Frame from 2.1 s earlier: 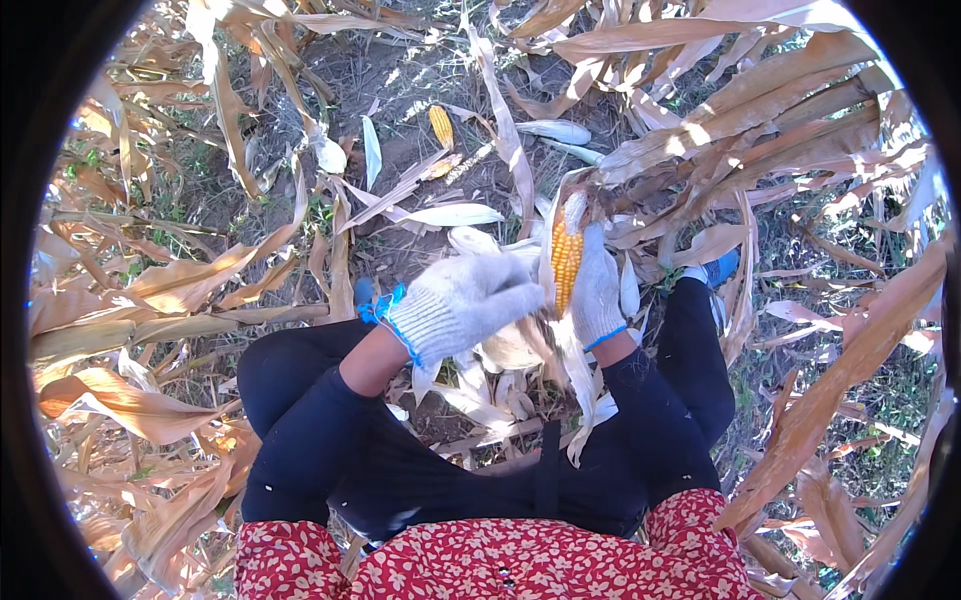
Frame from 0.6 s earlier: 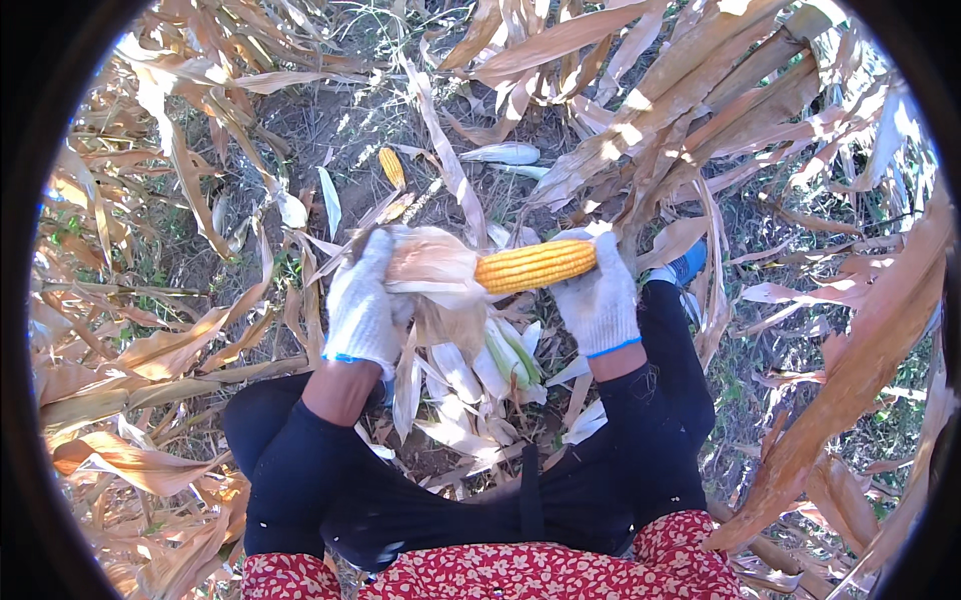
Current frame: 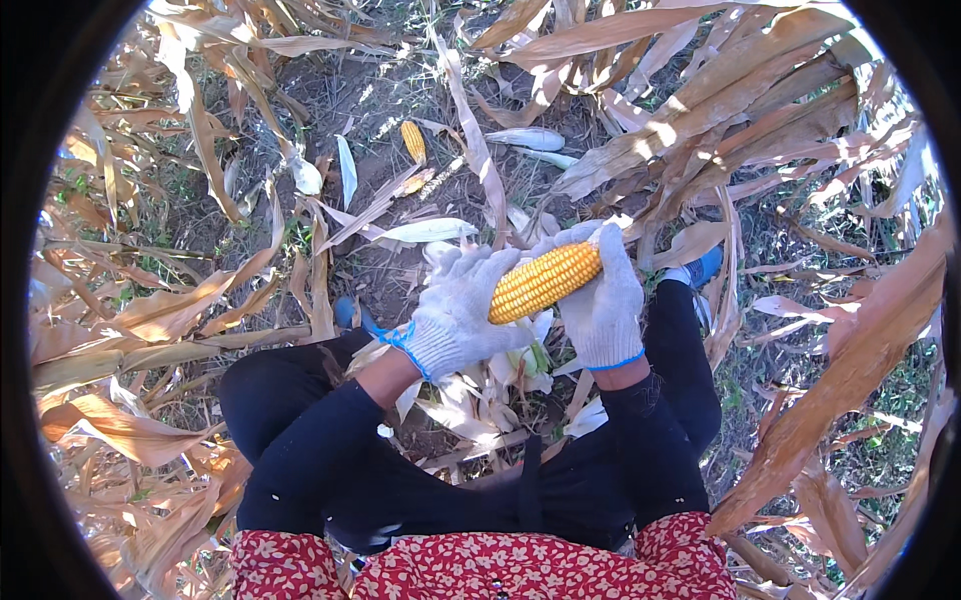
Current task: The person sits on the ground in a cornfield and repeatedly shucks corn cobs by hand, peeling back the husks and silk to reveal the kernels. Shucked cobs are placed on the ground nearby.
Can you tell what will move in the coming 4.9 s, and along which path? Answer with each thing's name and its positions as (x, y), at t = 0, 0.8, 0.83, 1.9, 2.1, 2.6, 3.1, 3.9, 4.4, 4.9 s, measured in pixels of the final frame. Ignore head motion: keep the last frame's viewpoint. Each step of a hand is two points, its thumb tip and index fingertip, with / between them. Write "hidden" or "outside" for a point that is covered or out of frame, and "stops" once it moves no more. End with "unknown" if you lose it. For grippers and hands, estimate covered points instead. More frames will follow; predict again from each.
large yellow corn cob: (545, 282) (519, 354) (522, 350) (391, 142) stops
short corn ear with pale husk: (529, 139) (529, 139) (529, 139) (529, 139) (529, 139) (513, 134) (547, 196) (498, 312) (514, 292) (498, 313)
small corn ear with green husk: (553, 159) (553, 159) (553, 159) (553, 159) (553, 159) hidden hidden (552, 313) hidden hidden
left hand: (515, 318)/(504, 250) (435, 462)/(419, 444) (425, 470)/(410, 453) (429, 431)/(441, 407) (417, 415)/(438, 388) (411, 407)/(430, 376) (428, 410)/(435, 380) (513, 315)/(514, 306) (511, 295)/(514, 289) (476, 302)/(481, 302)
right hand: (617, 229)/(584, 237) (492, 306)/(488, 327) (492, 304)/(491, 323) (545, 146)/(542, 146) (558, 157)/(559, 153) (515, 149)/(518, 140) (544, 195)/(548, 195) (558, 272)/(536, 268) (506, 364)/(514, 301) (501, 380)/(493, 319)

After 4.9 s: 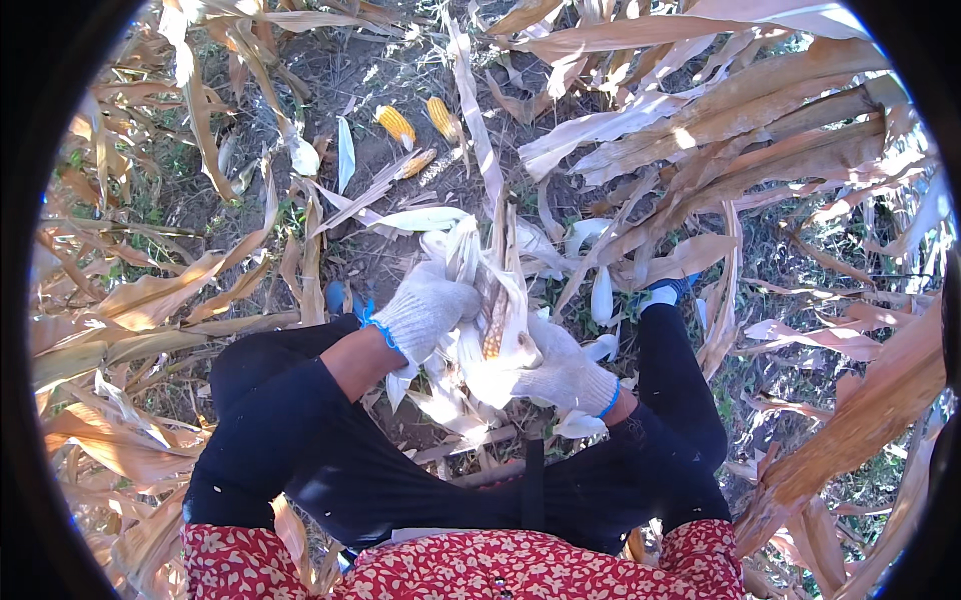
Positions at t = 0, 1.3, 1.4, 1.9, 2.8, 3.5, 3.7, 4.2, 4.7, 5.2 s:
short corn ear with pale husk: (502, 315) (494, 279) (512, 283) (542, 247) (524, 255) (469, 310) (458, 317) (460, 251) (553, 233) (524, 233)
small corn ear with green husk: hidden (518, 376) (502, 378) hidden hidden hidden hidden hidden (586, 277) (596, 258)
left hand: (477, 301)/(482, 300) (458, 236)/(470, 246) (467, 243)/(480, 250) (487, 406)/(519, 392) (461, 288)/(458, 274) (447, 269)/(429, 262) (427, 253)/(440, 270) (421, 216)/(440, 221) (390, 189)/(410, 185) (489, 268)/(484, 191)
right hand: (500, 383)/(494, 319) (522, 302)/(513, 278) (513, 295)/(500, 281) (514, 288)/(517, 260) (500, 272)/(493, 264) (468, 351)/(465, 303) (475, 367)/(453, 306) (477, 292)/(490, 249) (603, 223)/(576, 228) (572, 231)/(563, 216)

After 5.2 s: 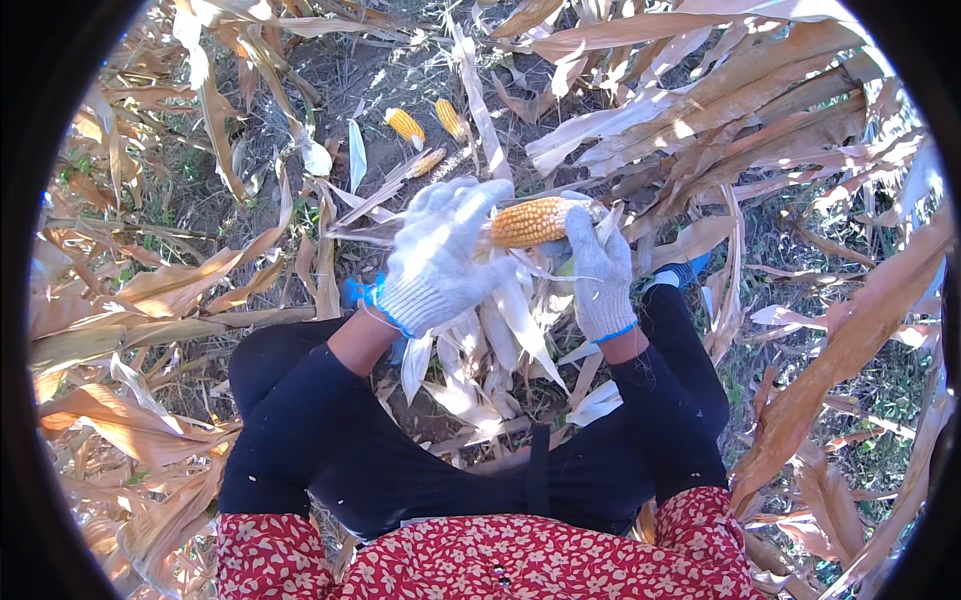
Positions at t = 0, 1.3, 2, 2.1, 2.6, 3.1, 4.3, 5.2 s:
short corn ear with pale husk: (532, 222) (463, 216) (440, 136) stops
small corn ear with green husk: (601, 237) (521, 291) (552, 287) (547, 289) (545, 288) (528, 321) (522, 237) (498, 223)
left hand: (501, 250)/(495, 178) (432, 386)/(420, 384) (418, 444)/(418, 438) (403, 443)/(402, 438) (529, 324)/(513, 273) (543, 290)/(521, 288) (498, 214)/(509, 206) (472, 209)/(489, 207)
right hand: (577, 215)/(568, 204) (505, 214)/(502, 197) (565, 205)/(538, 202) (558, 210)/(529, 207) (567, 217)/(531, 214) (548, 241)/(513, 248) (500, 266)/(497, 241) (492, 248)/(517, 204)

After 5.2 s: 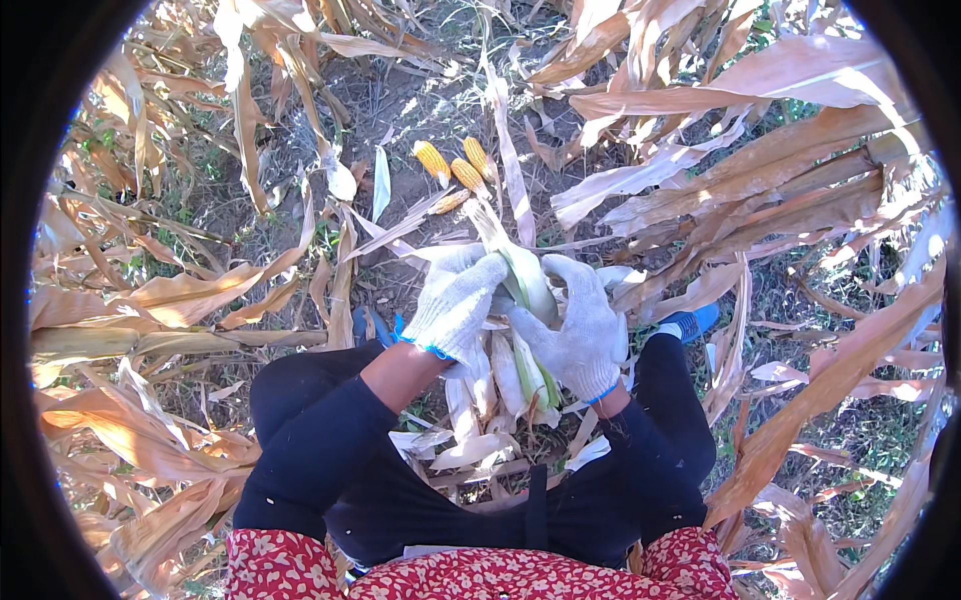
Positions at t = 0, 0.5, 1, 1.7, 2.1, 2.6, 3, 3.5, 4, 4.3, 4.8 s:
small corn ear with green husk: (527, 282) (526, 305) (568, 312) (568, 305) (527, 273) (454, 271) (482, 302) (483, 338) (483, 362) (480, 299) (478, 192)
left hand: (503, 265)/(519, 263) (533, 279)/(536, 278) (537, 408)/(548, 388) (487, 352)/(504, 308) (517, 339)/(503, 281) (436, 224)/(449, 232) (500, 289)/(499, 276) (498, 327)/(502, 306) (500, 323)/(497, 335) (537, 409)/(527, 398) (461, 169)/(464, 185)
right hand: (519, 306)/(548, 266) (557, 268)/(541, 267) (608, 261)/(596, 264) (623, 259)/(608, 254) (592, 242)/(576, 236) (570, 261)/(556, 268) (474, 347)/(516, 242) (449, 388)/(441, 351) (464, 422)/(463, 366) (480, 420)/(471, 396) (544, 432)/(542, 427)

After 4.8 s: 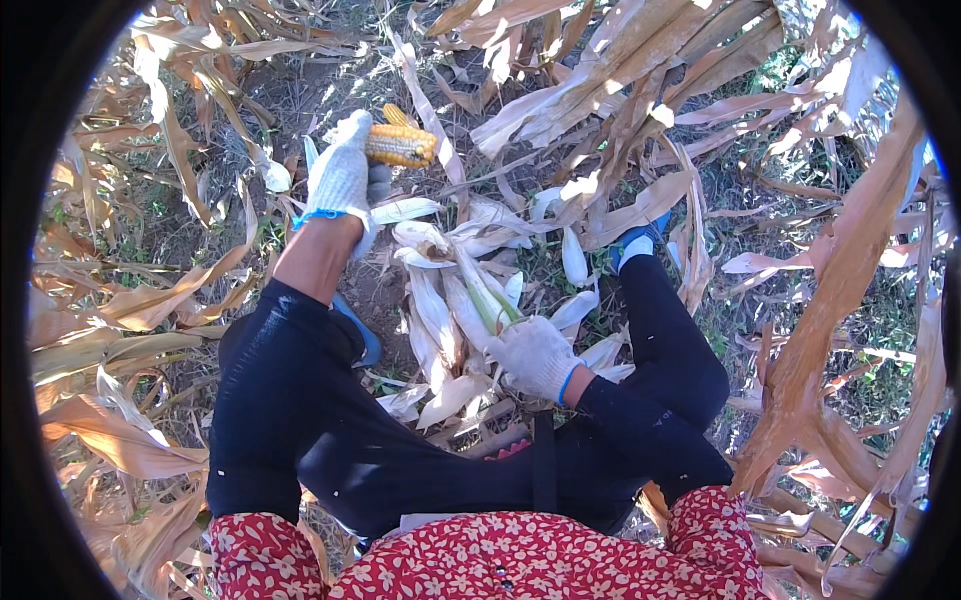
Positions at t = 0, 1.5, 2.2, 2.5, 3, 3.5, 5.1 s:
plump corn ear with white husk: (495, 220) (495, 220) (446, 251) (460, 228) (439, 202) (428, 196) (521, 160)
left hand: (364, 118)/(373, 134) (316, 175)/(332, 171) (337, 148)/(347, 133) (394, 246)/(396, 210) (443, 237)/(431, 219) (401, 148)/(414, 140) (355, 157)/(360, 156)
right hand: (513, 360)/(510, 355) (558, 248)/(559, 243) (436, 244)/(446, 238) (469, 210)/(472, 218) (495, 167)/(473, 166) (432, 230)/(426, 213) (548, 133)/(514, 139)

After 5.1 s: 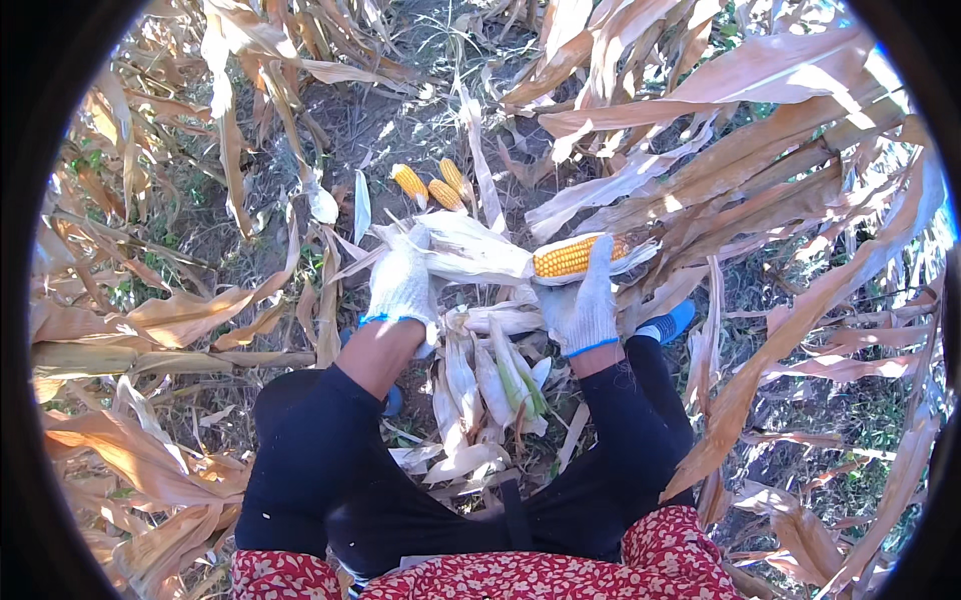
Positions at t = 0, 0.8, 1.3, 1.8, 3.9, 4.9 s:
plump corn ear with white husk: (575, 256) (510, 317) (514, 340) (509, 342) (509, 348) (416, 188)
left hand: (421, 227)/(425, 225) (494, 278)/(492, 287) (475, 268)/(494, 261) (506, 256)/(510, 267) (503, 407)/(505, 396) (439, 473)/(431, 456)
right hand: (607, 240)/(572, 236) (531, 291)/(503, 283) (510, 314)/(479, 319) (501, 316)/(467, 339) (491, 310)/(492, 298) (563, 292)/(562, 289)

